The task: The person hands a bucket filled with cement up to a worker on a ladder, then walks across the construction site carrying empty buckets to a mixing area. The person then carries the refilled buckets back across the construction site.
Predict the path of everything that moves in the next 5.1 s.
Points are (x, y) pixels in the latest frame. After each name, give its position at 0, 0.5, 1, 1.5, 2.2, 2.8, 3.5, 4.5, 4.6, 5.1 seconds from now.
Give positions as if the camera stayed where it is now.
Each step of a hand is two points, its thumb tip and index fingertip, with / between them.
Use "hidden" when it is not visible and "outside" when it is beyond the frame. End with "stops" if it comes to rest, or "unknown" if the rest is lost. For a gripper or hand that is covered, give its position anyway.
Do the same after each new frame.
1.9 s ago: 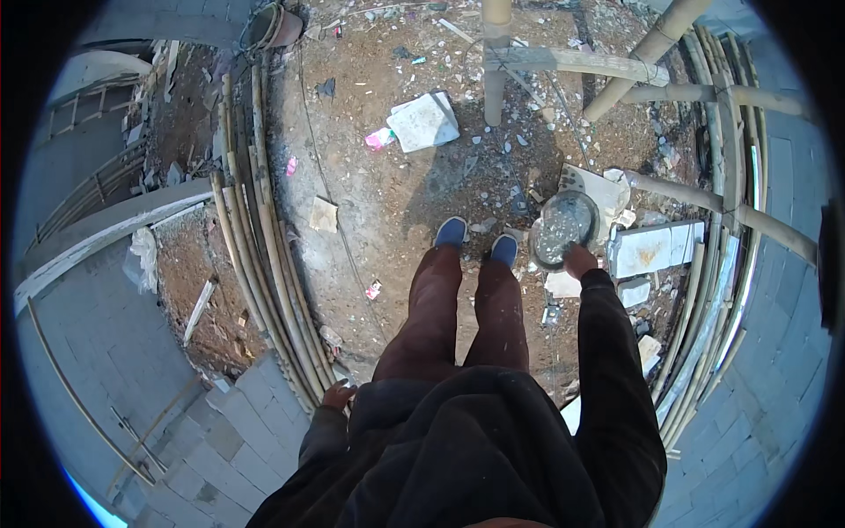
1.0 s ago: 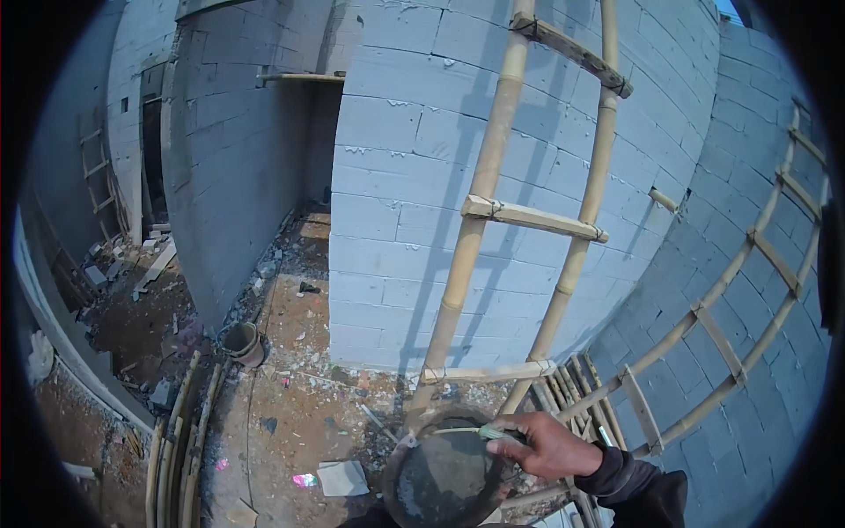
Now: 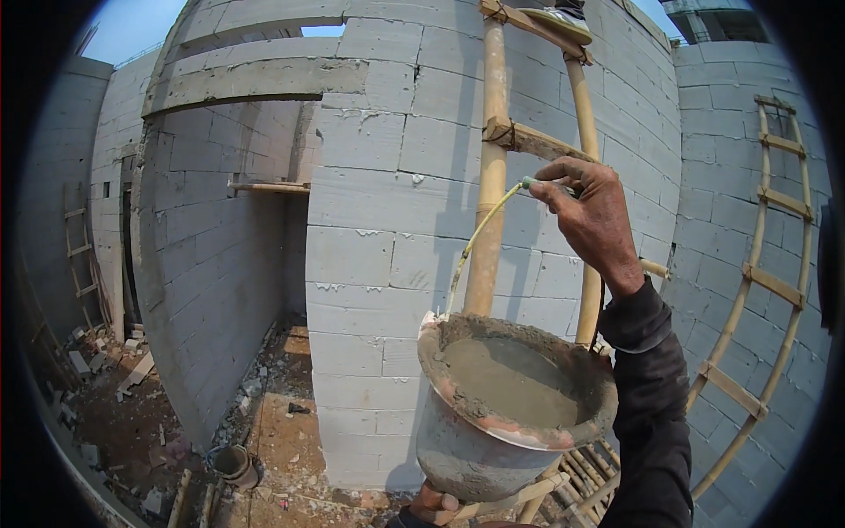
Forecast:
cement-filled bucket with reddish rim: (512, 403) (504, 384) (472, 316) (462, 298) (472, 294) (494, 286) (558, 129) hidden hidden hidden
left hand: (447, 492)/(460, 450) (448, 473)/(476, 438) (416, 418)/(464, 394) (397, 400)/(452, 389) (403, 378)/(474, 376) (416, 368)/(476, 362) (476, 171)/(537, 170) (503, 116)/(553, 127) (436, 176)/(477, 171) outside/(235, 509)
right hand: (540, 187)/(541, 183) (548, 181)/(549, 177) (512, 119)/(519, 112) (497, 135)/(504, 132) (505, 125)/(509, 123) (557, 93)/(560, 107) outside unknown

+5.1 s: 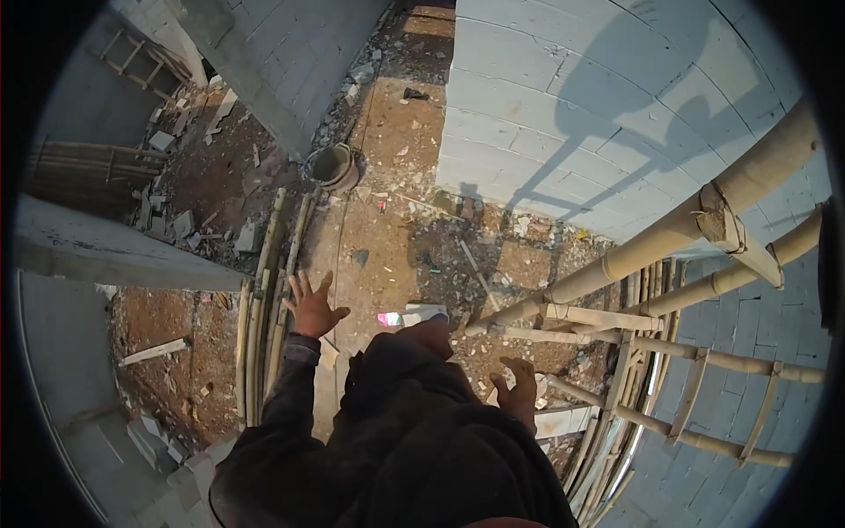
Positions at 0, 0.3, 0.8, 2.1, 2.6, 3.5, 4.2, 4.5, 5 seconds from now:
left hand: (343, 314)/(328, 269) (320, 341)/(290, 316) (275, 370)/(243, 328) (222, 243)/(184, 243) (239, 217)/(210, 206) (268, 205)/(286, 167) (302, 209)/(321, 173) (290, 247)/(320, 219) (309, 218)/(321, 169)
right hand: (494, 375)/(506, 357) (473, 354)/(495, 331) (397, 359)/(384, 322) (235, 210)/(210, 191) (284, 175)/(278, 154) (309, 236)/(329, 227) (309, 260)/(335, 259) (321, 284)/(346, 296) (312, 270)/(335, 267)

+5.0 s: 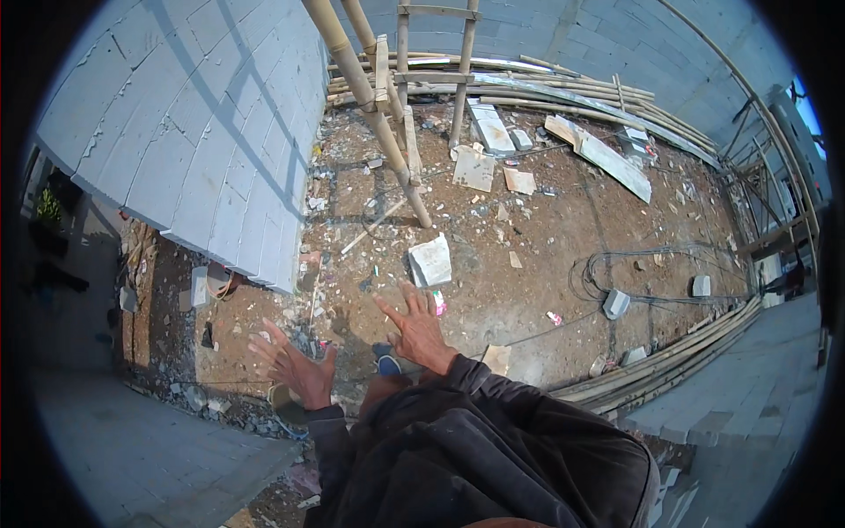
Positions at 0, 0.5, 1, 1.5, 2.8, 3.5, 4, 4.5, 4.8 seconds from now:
left hand: (333, 345)/(269, 322) (364, 341)/(311, 303) (343, 332)/(282, 306) (348, 341)/(327, 325) (556, 335)/(581, 322) (485, 477)/(499, 507) (477, 526)/outside (420, 476)/(419, 497) (381, 464)/(397, 483)
right hand: (394, 332)/(379, 293) (413, 322)/(413, 275) (413, 321)/(412, 272) (437, 346)/(435, 323) (502, 408)/(512, 405) (430, 456)/(435, 461) (366, 414)/(355, 421) (332, 424)/(319, 425) (290, 418)/(284, 420)

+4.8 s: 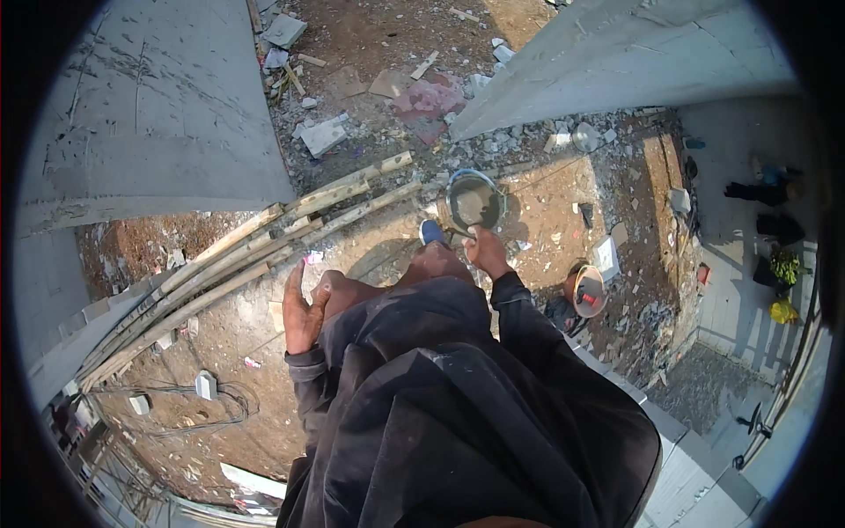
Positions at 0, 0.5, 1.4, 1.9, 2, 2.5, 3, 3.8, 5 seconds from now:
left hand: (329, 284)/(302, 258) (396, 249)/(318, 219) (326, 219)/(236, 220) (361, 201)/(281, 170) (386, 193)/(316, 145) (326, 211)/(245, 180) (414, 203)/(366, 145) (424, 185)/(374, 136) (478, 237)/(478, 196)
right hand: (468, 237)/(475, 227) (465, 210)/(478, 167) (390, 206)/(369, 149) (426, 171)/(426, 116) (438, 168)/(441, 112) (380, 213)/(360, 162) (423, 174)/(423, 118) (434, 173)/(428, 127) (477, 232)/(474, 223)

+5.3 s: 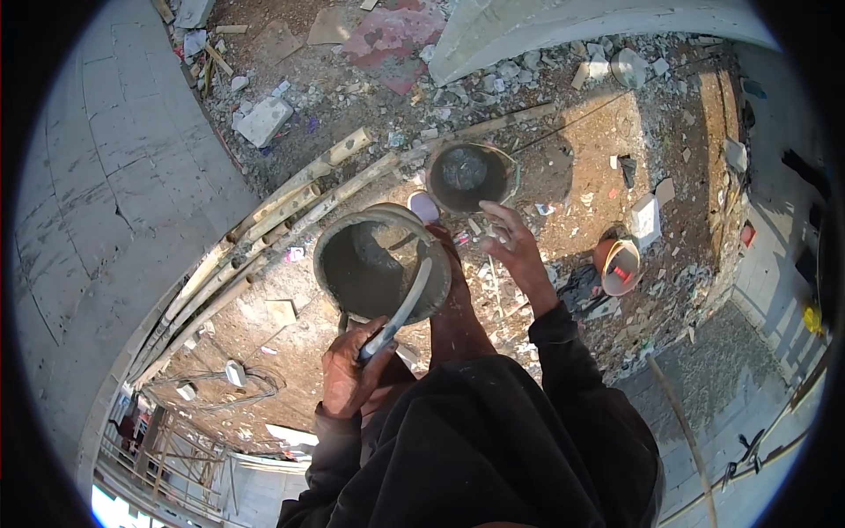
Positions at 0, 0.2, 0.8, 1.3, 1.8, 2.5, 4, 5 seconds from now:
dark bucket with blue handle: (380, 265) (332, 280) (276, 364) (258, 383) (241, 421) (267, 478) (246, 464) (161, 410)
brownish bucket with thin green-grip handle: (469, 177) (470, 177) (474, 216) (441, 257) (258, 348) (187, 436) (158, 401) (152, 364)
left hand: (394, 343)/(383, 320) (324, 343)/(317, 337) (250, 404)/(257, 401) (232, 422)/(237, 422) (236, 441)/(236, 444) (260, 497)/(264, 496) (240, 480)/(244, 480) (155, 423)/(156, 420)
right hand: (484, 247)/(491, 206) (504, 180)/(536, 171) (490, 210)/(491, 214) (463, 251)/(469, 254) (246, 359)/(246, 347) (161, 445)/(163, 441) (142, 399)/(143, 397) (145, 361)/(145, 359)

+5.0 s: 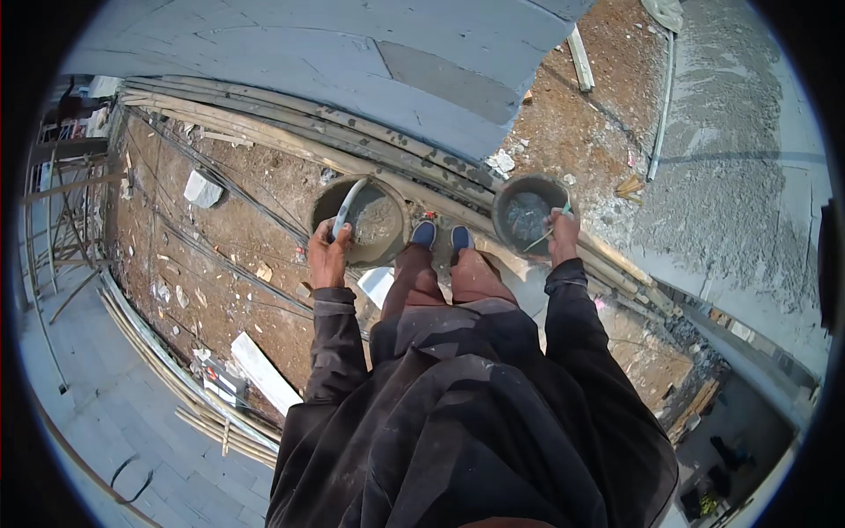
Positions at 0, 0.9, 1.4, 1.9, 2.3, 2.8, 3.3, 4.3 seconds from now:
dark bucket with blue handle: (360, 222) (395, 152) stops
brownish bucket with thin green-grip handle: (533, 215) (508, 200) (506, 201) (504, 200) (496, 251) (495, 278) stops
left hand: (349, 223)/(348, 220) (383, 148)/(382, 148) (366, 168)/(353, 166) (343, 262)/(340, 261) (337, 334)/(333, 330) (324, 323)/(315, 313) (330, 249)/(360, 239) (228, 271)/(214, 261)
right hand: (554, 209)/(553, 206) (526, 207)/(530, 207) (524, 206)/(530, 206) (528, 205)/(527, 204) (527, 251)/(525, 251) (489, 275)/(500, 277) (482, 244)/(496, 227) (328, 195)/(334, 189)

